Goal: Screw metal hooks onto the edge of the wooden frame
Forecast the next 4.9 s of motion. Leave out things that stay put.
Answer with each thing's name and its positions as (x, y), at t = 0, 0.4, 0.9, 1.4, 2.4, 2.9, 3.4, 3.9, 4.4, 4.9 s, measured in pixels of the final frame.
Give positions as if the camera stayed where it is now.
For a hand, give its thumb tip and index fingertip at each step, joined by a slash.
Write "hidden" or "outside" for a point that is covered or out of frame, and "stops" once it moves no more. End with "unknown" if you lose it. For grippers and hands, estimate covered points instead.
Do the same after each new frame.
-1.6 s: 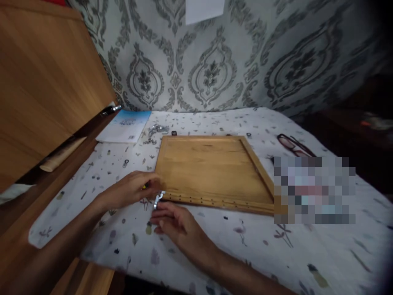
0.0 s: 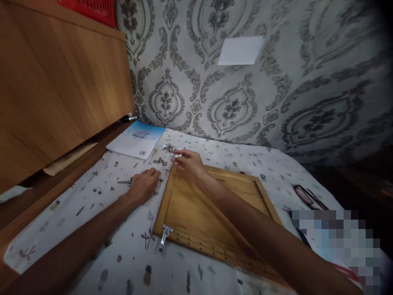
yellow and black screwdriver: (129, 181) (161, 191) (166, 203) (164, 208) (165, 219) stops
silver metal hook: (175, 156) (194, 195) (194, 220) (188, 232) (176, 247) (176, 245) stops
left hand: (155, 177)/(158, 178) (176, 189)/(173, 192) (186, 220)/(183, 218) (178, 218)/(179, 223) (176, 233)/(176, 237) (179, 233)/(171, 238) stops
right hand: (171, 152)/(172, 153) (193, 194)/(195, 187) (200, 235)/(198, 225) (191, 248)/(189, 245) (175, 262)/(168, 272) (174, 259)/(167, 265) (175, 259)/(168, 264) (174, 257)/(169, 265) (175, 258)/(171, 269) (178, 259)/(172, 271)

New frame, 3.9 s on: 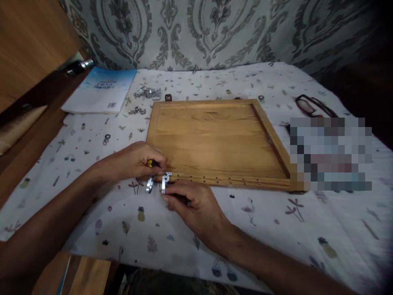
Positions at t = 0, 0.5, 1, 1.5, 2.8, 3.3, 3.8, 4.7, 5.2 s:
yellow and black screwdriver: (150, 163) (151, 163) (151, 164) (150, 164) (148, 164) (149, 163) (148, 163) (109, 98) (115, 109)
left hand: (164, 172)/(160, 179) (164, 171)/(160, 179) (164, 170)/(158, 179) (164, 171)/(161, 179) (164, 173)/(164, 180) (165, 173)/(162, 181) (165, 175)/(163, 180) (125, 74)/(123, 85) (98, 71)/(107, 83)
right hand: (163, 193)/(158, 201) (164, 193)/(161, 203) (166, 194)/(163, 204) (176, 185)/(170, 183) (177, 190)/(168, 183) (178, 193)/(168, 185) (169, 191)/(168, 191) (168, 191)/(165, 189) (165, 194)/(164, 188)

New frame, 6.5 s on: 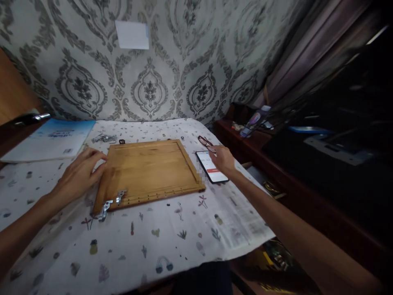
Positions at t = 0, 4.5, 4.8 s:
left hand: (107, 163)/(108, 162) (79, 199)/(85, 199) (90, 167)/(94, 167)
right hand: (207, 152)/(206, 151) (127, 206)/(127, 207) (117, 202)/(122, 206)

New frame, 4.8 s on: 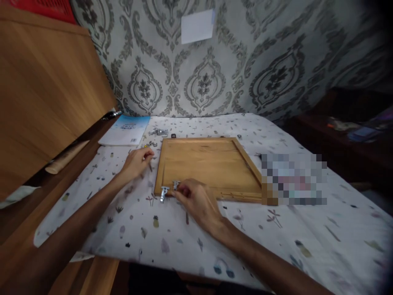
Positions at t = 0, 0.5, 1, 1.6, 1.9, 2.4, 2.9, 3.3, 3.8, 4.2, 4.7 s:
silver metal hook: (176, 185) (177, 184) (182, 188) (179, 196) (177, 196) (176, 195) stops
left hand: (151, 156)/(153, 156) (158, 141)/(156, 140) (159, 143)/(156, 141) (156, 143)/(156, 144) (157, 144)/(158, 144) (170, 163)/(168, 162) (173, 169)/(171, 167) (175, 171)/(173, 169) (177, 181)/(176, 181) (177, 185)/(176, 184) (178, 187)/(177, 187)
right hand: (174, 191)/(178, 195) (181, 190)/(178, 194) (183, 194)/(183, 197) (181, 208)/(181, 210) (179, 208)/(178, 209) (176, 207)/(173, 210) (174, 204)/(171, 208) (174, 204)/(172, 206) (176, 203)/(174, 207) stops

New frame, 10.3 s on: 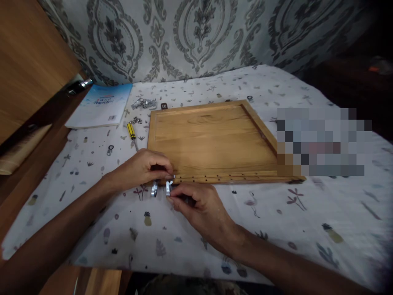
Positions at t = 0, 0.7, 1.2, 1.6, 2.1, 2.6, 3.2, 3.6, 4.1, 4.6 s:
left hand: (172, 176)/(171, 179) (175, 174)/(169, 177) (175, 176)/(169, 179) (174, 177)/(170, 181) (173, 177)/(166, 182) (171, 168)/(168, 176) (170, 175)/(168, 180) (170, 175)/(166, 182) (170, 175)/(169, 181) (125, 124)/(125, 128)
right hand: (170, 195)/(167, 201) (169, 195)/(167, 201) (170, 195)/(167, 201) (177, 187)/(173, 191) (184, 184)/(175, 180) (186, 184)/(174, 177) (185, 185)/(175, 178) (187, 185)/(174, 176) (184, 188)/(175, 180) (188, 193)/(174, 184)

